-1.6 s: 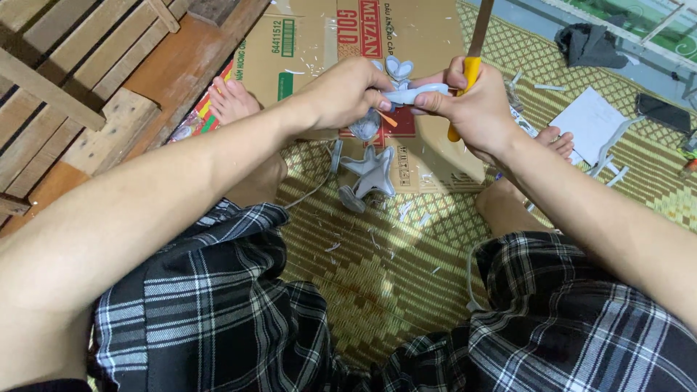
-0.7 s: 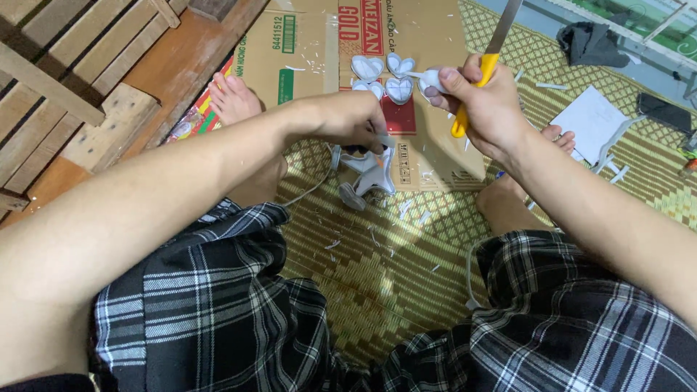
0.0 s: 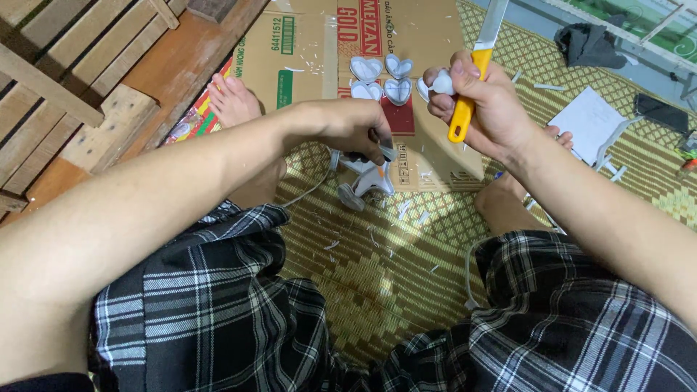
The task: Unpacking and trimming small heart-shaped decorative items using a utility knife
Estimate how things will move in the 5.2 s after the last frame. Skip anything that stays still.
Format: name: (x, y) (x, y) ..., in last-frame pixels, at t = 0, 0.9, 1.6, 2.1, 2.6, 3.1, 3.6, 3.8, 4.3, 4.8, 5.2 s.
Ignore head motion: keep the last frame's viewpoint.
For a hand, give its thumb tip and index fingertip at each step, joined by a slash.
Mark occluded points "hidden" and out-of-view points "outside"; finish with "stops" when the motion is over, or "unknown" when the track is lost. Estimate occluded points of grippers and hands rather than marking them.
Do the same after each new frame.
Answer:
yellow-handled knife: (480, 60) (479, 62) (461, 65) (425, 61) (413, 71) (411, 75) (412, 66) stops
white heart-shaped ornament with stem: (441, 83) (430, 82) (420, 72) (391, 65) (387, 77) (387, 79) (391, 75) stops
left hand: (378, 165)/(391, 158) (388, 105)/(410, 75) (421, 59)/(427, 65) (400, 68)/(399, 71) (400, 75)/(399, 87) (399, 79)/(405, 86) (401, 72)/(400, 91) stops
right hand: (455, 70)/(469, 81) (444, 82)/(469, 87) (436, 61)/(417, 79) (440, 57)/(418, 91) (413, 81)/(425, 114) (410, 83)/(423, 57) (415, 80)/(421, 55) (417, 81)/(419, 56) (415, 77)/(425, 60) (415, 76)/(426, 58) (415, 76)/(423, 54)

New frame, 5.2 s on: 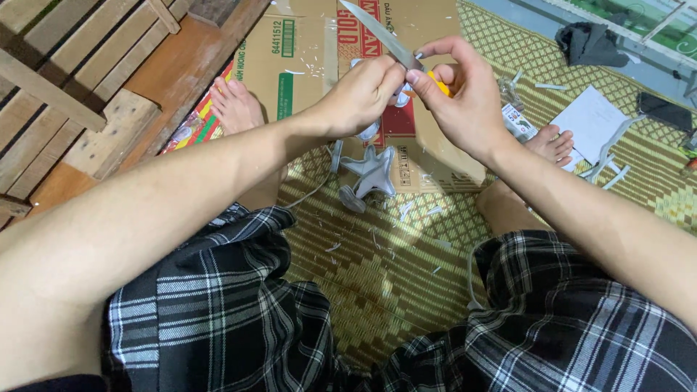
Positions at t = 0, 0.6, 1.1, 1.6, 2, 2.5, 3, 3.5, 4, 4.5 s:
left hand: (401, 69)/(395, 92) (399, 70)/(397, 89) (397, 67)/(392, 89) (402, 76)/(397, 94) (403, 74)/(400, 92) (399, 70)/(407, 76) (400, 69)/(407, 77) (406, 76)/(397, 94) (403, 78)/(394, 97) (398, 72)/(395, 90)
right hand: (413, 77)/(421, 55) (410, 81)/(410, 51) (413, 78)/(406, 42) (414, 80)/(404, 54) (414, 82)/(402, 53) (413, 81)/(400, 54) (414, 80)/(402, 51) (411, 79)/(400, 56) (413, 84)/(405, 55) (417, 86)/(411, 57)

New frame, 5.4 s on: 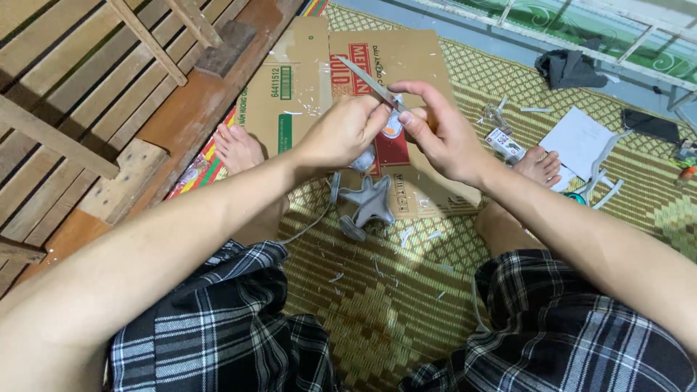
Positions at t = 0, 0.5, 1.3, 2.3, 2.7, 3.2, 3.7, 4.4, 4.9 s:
white heart-shaped ornament with stem: (374, 111) (378, 118) (379, 119) (376, 114) (383, 120) (380, 117) (385, 120) (388, 120) (379, 112)
left hand: (386, 103)/(380, 135) (397, 110)/(384, 140) (396, 106)/(391, 137) (388, 111)/(382, 131) (396, 114)/(390, 142) (392, 111)/(387, 136) (396, 121)/(395, 133) (404, 112)/(396, 141) (392, 108)/(383, 133)

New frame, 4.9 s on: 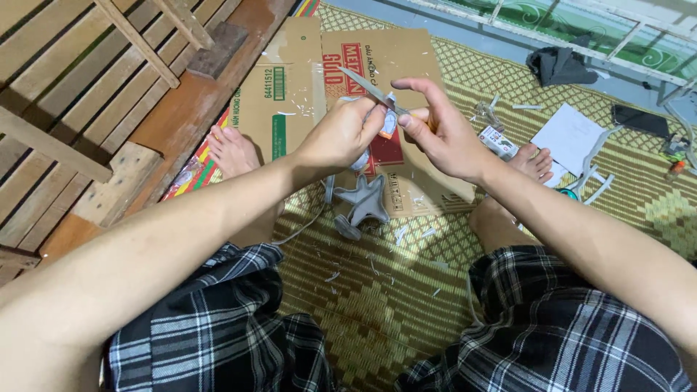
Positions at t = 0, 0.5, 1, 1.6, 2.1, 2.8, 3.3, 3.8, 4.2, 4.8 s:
yellow-handled knife: (397, 110) (399, 111) (391, 107) (394, 108) (390, 104) (391, 101) (414, 95) (436, 89) (412, 93) (416, 92)
left hand: (382, 109)/(374, 133) (377, 111)/(386, 115) (381, 116)/(382, 127) (379, 105)/(384, 129) (384, 115)/(381, 132) (382, 108)/(384, 124) (377, 103)/(370, 113) (377, 107)/(373, 107) (372, 108)/(377, 106) (385, 123)/(386, 123)
right hand: (404, 117)/(396, 83) (404, 122)/(399, 84) (396, 116)/(390, 77) (399, 114)/(391, 73) (398, 115)/(391, 76) (397, 111)/(391, 73) (415, 100)/(398, 88) (432, 81)/(414, 101) (415, 88)/(402, 118) (395, 110)/(401, 107)

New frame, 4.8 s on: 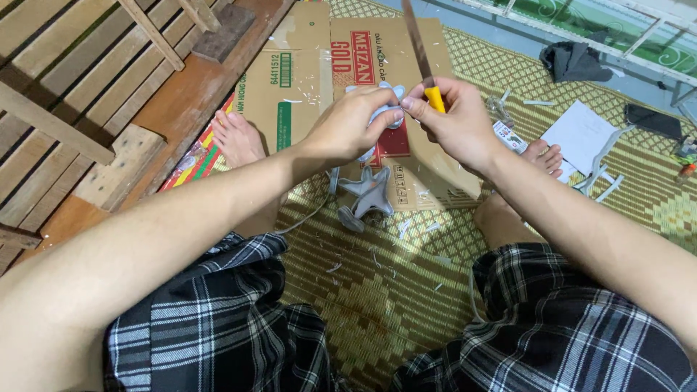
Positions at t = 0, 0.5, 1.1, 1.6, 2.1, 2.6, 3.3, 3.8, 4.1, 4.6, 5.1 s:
yellow-handled knife: (429, 83) (422, 88) (418, 81) (399, 92) (398, 105) (397, 100) stops
white heart-shaped ornament with stem: (380, 112) (382, 120) (372, 109) (370, 111) (367, 107) (367, 103) (367, 102) (369, 108) stops
left hand: (395, 114)/(396, 115) (396, 117)/(394, 141) (389, 104)/(388, 117) (392, 122)/(394, 110) (393, 113)/(393, 104) (382, 100)/(387, 103) (383, 96)/(389, 100) (385, 102)/(394, 104) (379, 95)/(395, 95) (387, 99)/(397, 105) (385, 100)/(392, 110)
right hand: (407, 101)/(413, 98) (410, 102)/(411, 123) (429, 78)/(404, 101) (410, 99)/(403, 92) (398, 111)/(402, 129) (403, 111)/(411, 137) (404, 107)/(414, 138) (403, 110)/(413, 139) (404, 102)/(417, 137) stops

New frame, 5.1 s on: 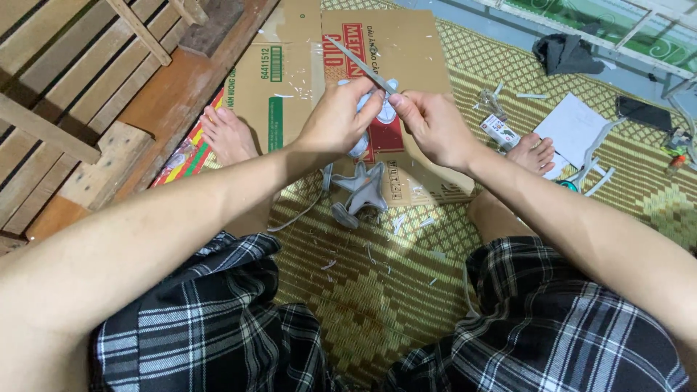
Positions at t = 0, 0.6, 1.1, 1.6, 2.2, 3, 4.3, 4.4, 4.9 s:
yellow-handled knife: (389, 89) (390, 92) (395, 95) (394, 92) (393, 93) (425, 77) (393, 95) stops
right hand: (394, 94)/(410, 129) (397, 96)/(412, 131) (401, 100)/(416, 133) (400, 96)/(414, 130) (400, 96)/(415, 133) (432, 66)/(436, 110) (398, 104)/(408, 133) stops

